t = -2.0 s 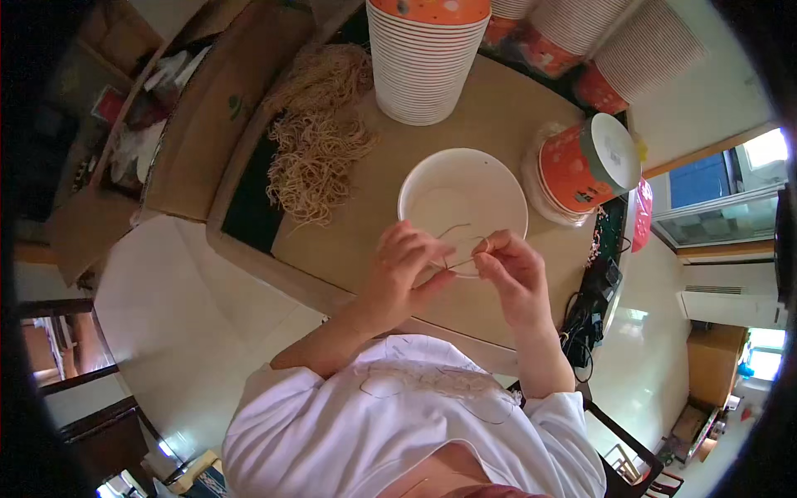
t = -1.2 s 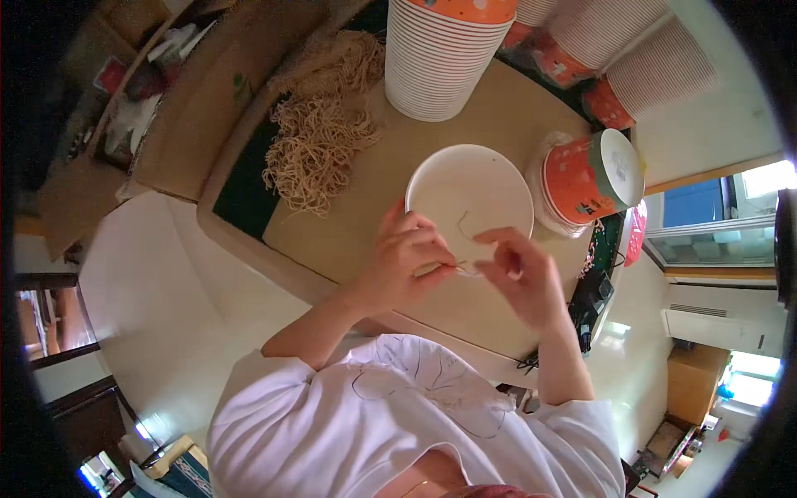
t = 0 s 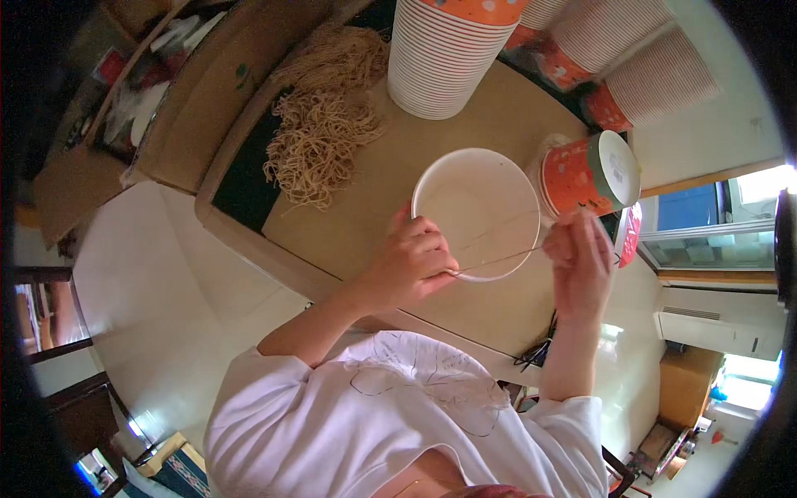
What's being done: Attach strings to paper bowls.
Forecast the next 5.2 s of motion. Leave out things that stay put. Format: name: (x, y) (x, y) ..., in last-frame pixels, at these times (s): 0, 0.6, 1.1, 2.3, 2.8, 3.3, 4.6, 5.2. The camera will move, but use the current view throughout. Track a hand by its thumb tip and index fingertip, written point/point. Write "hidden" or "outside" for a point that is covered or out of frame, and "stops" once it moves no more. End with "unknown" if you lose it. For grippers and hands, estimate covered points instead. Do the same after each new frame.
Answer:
orange paper bowl with white inside: (476, 214) (484, 227) (480, 232) (606, 277) (491, 265) (477, 206) (487, 220) (487, 220)
piece of twine: (498, 259) (538, 268) (559, 277) (659, 222) (589, 232) (495, 245) (449, 253) (504, 268)
left hand: (450, 281)/(448, 271) (458, 283)/(456, 276) (452, 292)/(449, 285) (563, 207)/(579, 227) (421, 313)/(418, 307) (404, 235)/(444, 211) (519, 294)/(540, 283) (519, 252)/(538, 232)
right hand: (584, 216)/(562, 219) (660, 228)/(638, 232) (724, 238)/(715, 236) (721, 232)/(710, 217) (613, 250)/(603, 237) (528, 264)/(515, 261) (596, 295)/(605, 284) (517, 275)/(525, 267)

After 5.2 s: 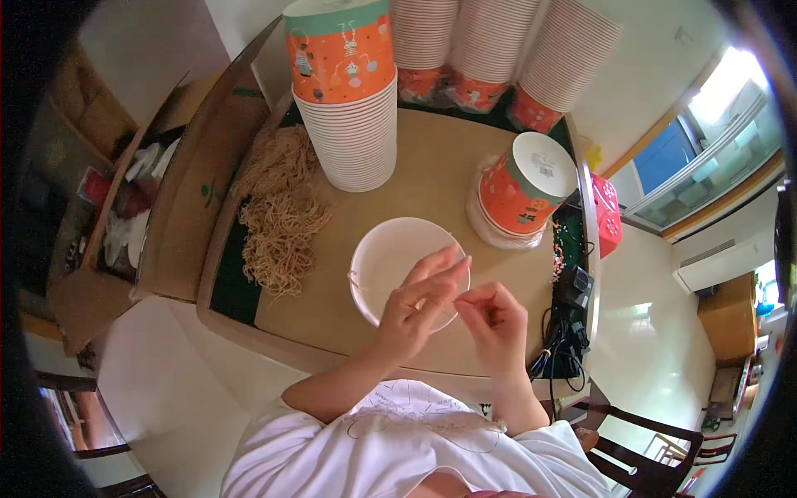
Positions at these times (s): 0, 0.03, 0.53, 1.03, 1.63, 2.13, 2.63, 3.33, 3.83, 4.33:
piece of twine: (442, 303) (445, 308) (471, 290) (469, 285) (474, 283) (460, 302) (402, 318) (435, 331) (443, 329) (451, 309)
left hand: (447, 285)/(463, 261) (442, 279)/(458, 259) (464, 282)/(456, 302) (463, 285)/(457, 290) (469, 275)/(461, 284) (444, 310)/(447, 273) (412, 326)/(422, 284) (435, 309)/(437, 303) (433, 296)/(424, 290) (446, 326)/(439, 317)
right hand: (460, 305)/(465, 295) (465, 300)/(469, 295) (474, 294)/(477, 292) (468, 290)/(471, 287) (473, 288)/(475, 284) (469, 282)/(472, 278) (435, 293)/(443, 290) (442, 311)/(450, 305) (447, 295)/(447, 286) (462, 296)/(459, 290)

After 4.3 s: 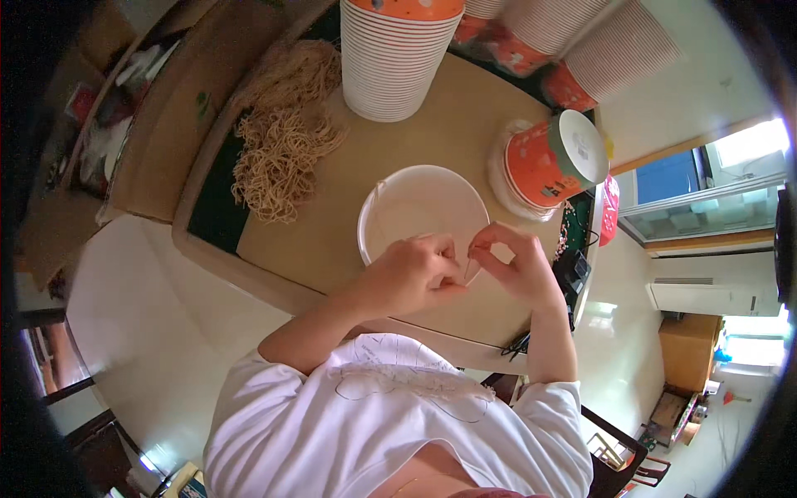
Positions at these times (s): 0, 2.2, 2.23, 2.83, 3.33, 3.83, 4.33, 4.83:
orange paper bowl with white inside: (423, 222) (404, 217) (404, 217) (406, 211) (405, 250) stops
piece of twine: (468, 268) (458, 252) (458, 251) (445, 249) (444, 248) (442, 246) (441, 257) (444, 250)
left hand: (462, 286)/(455, 274) (449, 253)/(453, 249) (449, 254)/(453, 250) (439, 243)/(439, 240) (436, 246)/(436, 245) (433, 241)/(430, 234) (434, 261)/(435, 255) (430, 262)/(426, 257)
right hand: (479, 256)/(478, 249) (456, 258)/(462, 254) (457, 258)/(462, 254) (448, 261)/(454, 258) (446, 259)/(452, 258) (449, 261)/(450, 261) (446, 264)/(451, 262) (459, 260)/(462, 256)

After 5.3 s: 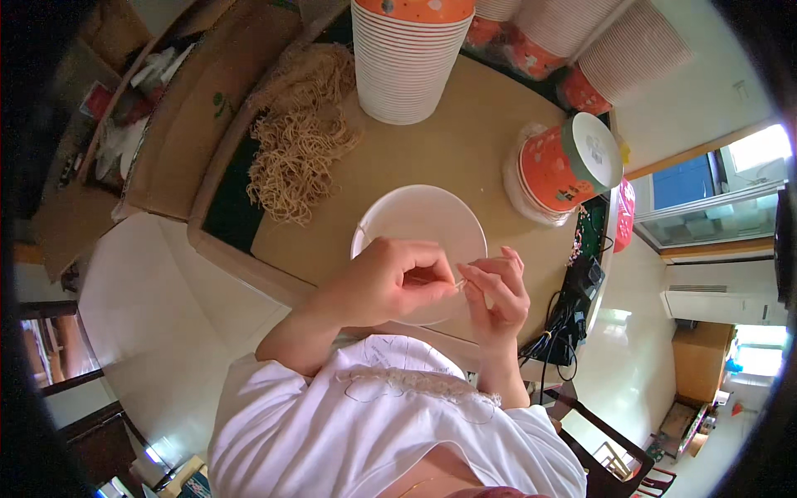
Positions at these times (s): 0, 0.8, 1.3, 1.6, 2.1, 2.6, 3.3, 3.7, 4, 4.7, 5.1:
orange paper bowl with white inside: (420, 245) (431, 257) (417, 241) (415, 242) (420, 250) (426, 261) (609, 142) (614, 126) (573, 151) (574, 163) (582, 161)
piece of twine: (460, 285) (450, 216) (375, 179) (413, 193) (482, 228) (530, 200) (623, 144) hidden hidden hidden hidden
orange paper bowl with white inside: (415, 10) (415, 10) (415, 10) (415, 10) (415, 10) (415, 10) (415, 10) (415, 10) (415, 10) (415, 10) outside
left hand: (448, 293)/(440, 288) (405, 186)/(402, 203) (352, 176)/(359, 155) (374, 183)/(379, 179) (388, 196)/(401, 198) (353, 235)/(368, 241) (549, 102)/(568, 69) (586, 86)/(596, 68) (524, 117)/(540, 99) (374, 197)/(378, 189) outside
right hand: (460, 280)/(462, 271) (489, 257)/(494, 247) (490, 212)/(490, 213) (477, 210)/(487, 200) (475, 207)/(473, 211) (473, 234)/(470, 230) (665, 190)/(682, 158) (641, 168)/(659, 148) (625, 211)/(643, 192) (599, 186)/(591, 157) (483, 3)/outside

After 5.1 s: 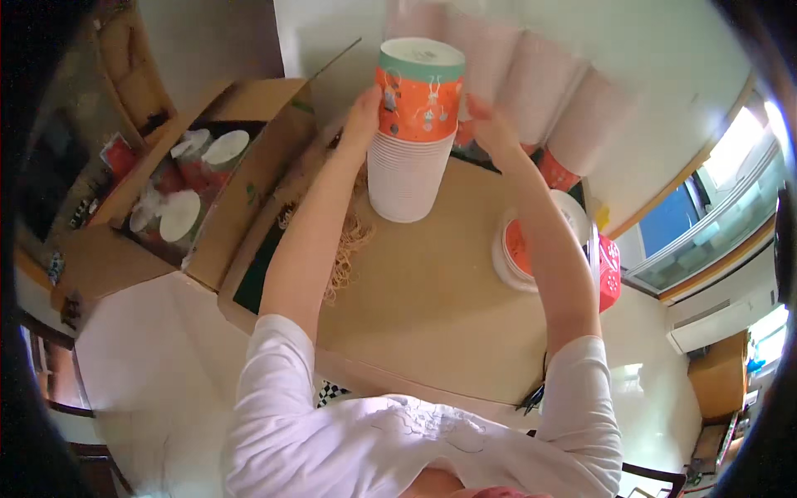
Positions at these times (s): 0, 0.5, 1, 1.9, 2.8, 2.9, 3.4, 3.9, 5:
orange paper bowl with white inside: (420, 91) (425, 37) (413, 317) (428, 311) (416, 372) (411, 375) (419, 335) (417, 305) (425, 302)
orange paper bowl with white inside: hidden hidden (423, 305) (442, 308) (437, 268) (432, 272) (427, 262) (451, 223) (451, 223)
orange paper bowl with white inside: hidden hidden (433, 264) (460, 366) (511, 256) (493, 262) (472, 228) (568, 274) (523, 307)
left hand: (373, 86)/(368, 87) (349, 51)/(368, 43) (333, 299)/(341, 256) (409, 327)/(418, 311) (400, 339)/(403, 324) (394, 341)/(396, 330) (389, 307)/(390, 298) (377, 281)/(375, 274) (307, 284)/(301, 282)
right hand: (459, 122)/(458, 93) (485, 77)/(490, 48) (516, 272)/(503, 265) (497, 315)/(492, 307) (530, 204)/(535, 199) (510, 212)/(513, 206) (500, 204)/(499, 195) (601, 230)/(597, 219) (443, 355)/(436, 347)

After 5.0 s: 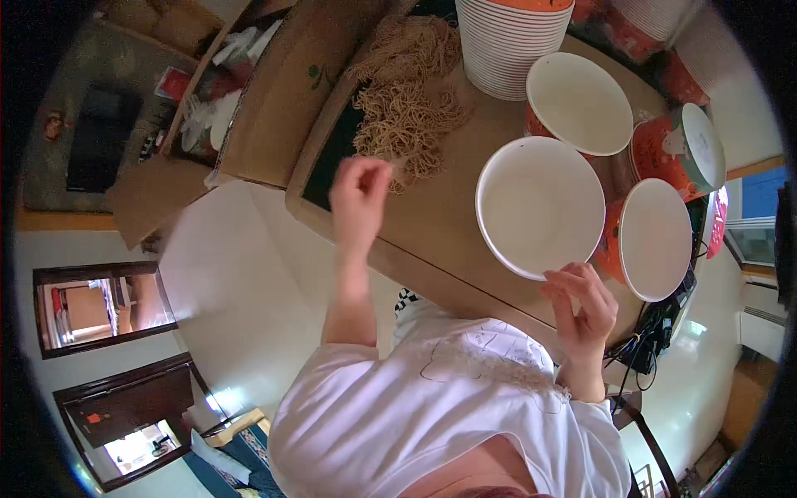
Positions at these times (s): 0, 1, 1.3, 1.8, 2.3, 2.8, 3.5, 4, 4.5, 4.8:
orange paper bowl with white inside: (539, 208) (539, 208) (539, 208) (539, 208) (513, 234) (515, 242) (528, 196) (521, 200) (518, 212) (522, 211)
piece of twine: (396, 172) (213, 86) (372, 166) (532, 271) (587, 269) (570, 270) (548, 271) (532, 253) (538, 260) (538, 261)
right hand: (554, 286)/(549, 276) (542, 303)/(542, 294) (522, 309)/(522, 292) (519, 292)/(542, 261) (577, 303)/(576, 284) (644, 335)/(644, 326) (558, 281)/(560, 264) (538, 261)/(534, 259) (542, 266)/(539, 264) (540, 268)/(536, 265)

